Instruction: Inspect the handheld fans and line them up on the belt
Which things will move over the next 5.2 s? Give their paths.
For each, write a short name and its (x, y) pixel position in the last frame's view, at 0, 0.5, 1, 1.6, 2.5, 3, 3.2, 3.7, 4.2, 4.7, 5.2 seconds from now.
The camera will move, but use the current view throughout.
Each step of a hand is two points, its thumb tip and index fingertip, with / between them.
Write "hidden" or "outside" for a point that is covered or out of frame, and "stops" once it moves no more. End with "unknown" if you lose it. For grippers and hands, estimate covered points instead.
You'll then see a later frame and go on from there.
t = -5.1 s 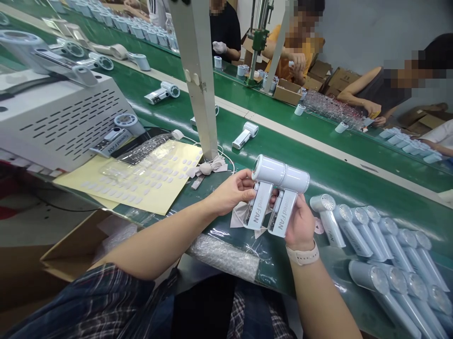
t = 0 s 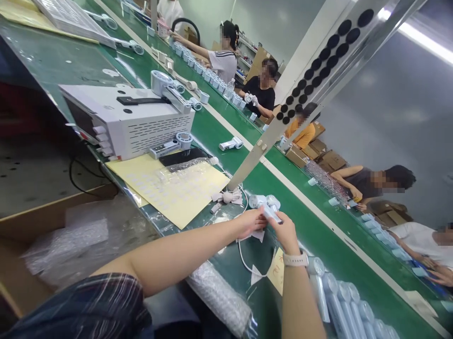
light blue handheld fan: (272, 209) (279, 233) (285, 220) (284, 220) (284, 217) (287, 220) (280, 216) (316, 243) (309, 242) stops
light blue handheld fan: (258, 203) (270, 229) (281, 219) (282, 220) (280, 219) (285, 221) (279, 214) (296, 231) (287, 228) (295, 229) (292, 227)
white charging cable: (243, 262) (246, 267) (221, 285) (231, 276) (238, 275) (241, 276) (247, 275) (250, 265) stops
left hand: (267, 207)/(270, 216) (262, 207)/(269, 226) (254, 199)/(264, 215) (255, 203)/(264, 218) (253, 205)/(262, 219) (254, 203)/(268, 215) (259, 203)/(265, 205) (275, 225)/(274, 232) (272, 244)/(269, 226) (275, 242)/(271, 226) (272, 239)/(270, 221)
right hand: (268, 218)/(267, 218) (273, 247)/(269, 249) (246, 259)/(245, 252) (254, 245)/(246, 256) (265, 243)/(257, 257) (269, 245)/(257, 252) (276, 248)/(266, 245) (290, 252)/(289, 240) (286, 247)/(287, 239) (282, 248)/(284, 238) (282, 249)/(285, 239)

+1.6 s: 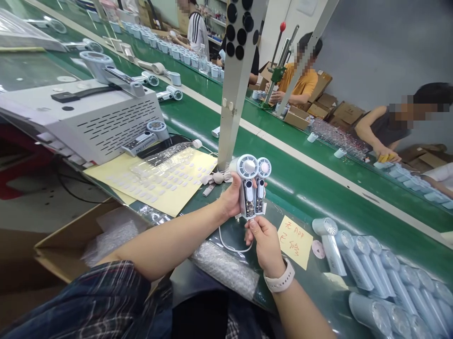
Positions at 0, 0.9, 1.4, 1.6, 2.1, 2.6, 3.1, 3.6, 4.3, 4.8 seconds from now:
light blue handheld fan: (262, 184) (259, 180) (262, 182) (256, 180) (300, 202) (295, 202) (290, 204) stops
light blue handheld fan: (248, 183) (242, 182) (247, 183) (245, 177) (270, 192) (267, 192) stops
white charging cable: (230, 249) (236, 247) (240, 247) (246, 246) (247, 236) stops
left hand: (234, 174)/(254, 188) (230, 176)/(252, 189) (230, 173)/(257, 184) (240, 172)/(254, 174) (265, 193)/(269, 201) (268, 213)/(265, 196) (269, 210)/(266, 195) (266, 207)/(264, 190) (267, 200)/(264, 191) (268, 202)/(264, 194)
right hand: (249, 217)/(245, 229) (260, 212)/(256, 228) (265, 215)/(255, 223) (273, 216)/(263, 215) (287, 217)/(288, 205) (285, 212)/(287, 205) (280, 215)/(283, 204) (280, 216)/(284, 205) (287, 212)/(281, 211) (284, 211)/(282, 210)

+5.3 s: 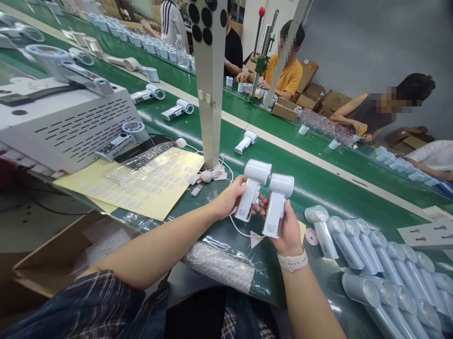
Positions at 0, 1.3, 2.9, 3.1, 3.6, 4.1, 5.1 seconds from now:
light blue handheld fan: (277, 202) (281, 206) (286, 203) (280, 215) (276, 218) (336, 223) (328, 230)
light blue handheld fan: (252, 186) (254, 192) (260, 194) (254, 203) (248, 201) (225, 164) (307, 215)
left hand: (253, 186)/(251, 185) (255, 196)/(258, 186) (261, 207)/(259, 191) (257, 197)/(257, 194) (248, 232)/(252, 190) (220, 172)/(216, 149) (256, 197)/(252, 183)
right hand: (287, 197)/(269, 199) (290, 204)/(281, 199) (272, 210)/(283, 195) (268, 218)/(281, 202) (268, 233)/(286, 205) (327, 230)/(315, 218) (312, 247)/(338, 203)

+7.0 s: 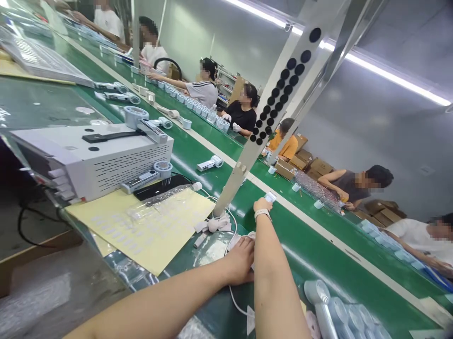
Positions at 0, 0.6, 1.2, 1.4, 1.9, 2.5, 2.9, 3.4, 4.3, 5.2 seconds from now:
light blue handheld fan: (269, 199) (250, 192) (271, 251) (269, 256) (264, 251) (261, 242) (264, 242) (260, 238) (286, 265) (284, 270)
light blue handheld fan: hidden (240, 193) (256, 252) (254, 254) (247, 249) (244, 237) (246, 239) (239, 235) (270, 274) (253, 242)
white charging cable: (236, 305) (236, 305) (236, 305) (236, 305) (234, 306) (223, 331) (224, 334) (226, 326) (239, 315) (239, 315)
left hand: (258, 278)/(262, 253) (255, 272)/(261, 253) (257, 240)/(266, 251) (264, 255)/(268, 253) (258, 245)/(261, 250) (242, 230)/(254, 245) (245, 240)/(256, 251) (239, 230)/(251, 247) (270, 293)/(272, 269) (259, 270)/(259, 249)
right hand: (249, 201)/(253, 200) (237, 201)/(242, 199) (249, 285)/(255, 261) (244, 289)/(251, 266) (267, 278)/(273, 283) (244, 289)/(243, 296) (252, 285)/(246, 303) (256, 280)/(249, 299) (274, 283)/(273, 264) (276, 286)/(275, 274)

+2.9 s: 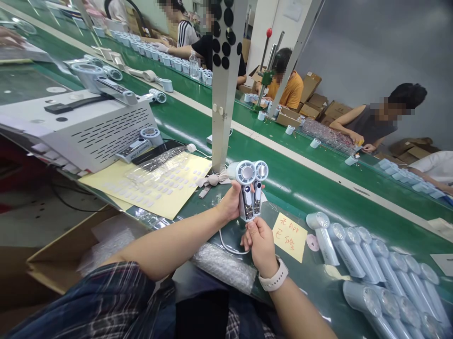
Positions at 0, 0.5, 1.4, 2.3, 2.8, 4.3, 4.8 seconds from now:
light blue handheld fan: (259, 185) (255, 182) (282, 201) (280, 205) (279, 205) (280, 208) (313, 207)
light blue handheld fan: (246, 186) (238, 184) (270, 210) (256, 189) (255, 186) (255, 190) (254, 186)
white charging cable: (230, 250) (231, 245) (250, 239) stops
left hand: (233, 181)/(251, 192) (224, 172)/(244, 189) (263, 221)/(269, 205) (257, 208)/(257, 192) (256, 205)/(258, 191) (258, 203)/(256, 192) (263, 205)/(257, 195)
right hand: (250, 218)/(248, 231) (254, 215)/(250, 228) (270, 215)/(272, 202) (273, 218)/(274, 210) (272, 218)/(273, 207) (276, 213)/(276, 209) (294, 214)/(303, 211)

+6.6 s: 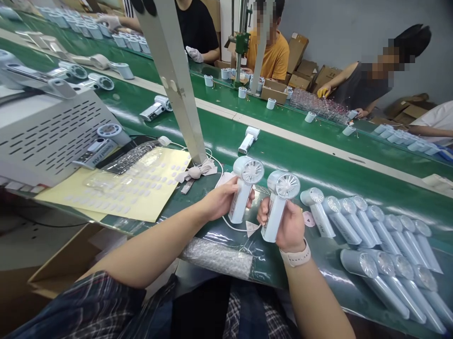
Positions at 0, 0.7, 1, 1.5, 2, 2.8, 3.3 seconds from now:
light blue handheld fan: (279, 202) (279, 198) (278, 198) (274, 212) (277, 224) (283, 244) (425, 285)
light blue handheld fan: (243, 186) (252, 193) (251, 193) (245, 200) (186, 254) (234, 281) (403, 276)
left hand: (243, 186)/(249, 186) (245, 199)/(253, 183) (248, 195)/(250, 185) (243, 195)/(243, 194) (205, 248)/(210, 193) (249, 284)/(242, 232) (278, 239)/(278, 222)
right hand: (287, 196)/(270, 208) (284, 191)/(279, 187) (280, 193)/(275, 189) (260, 220)/(273, 202) unknown

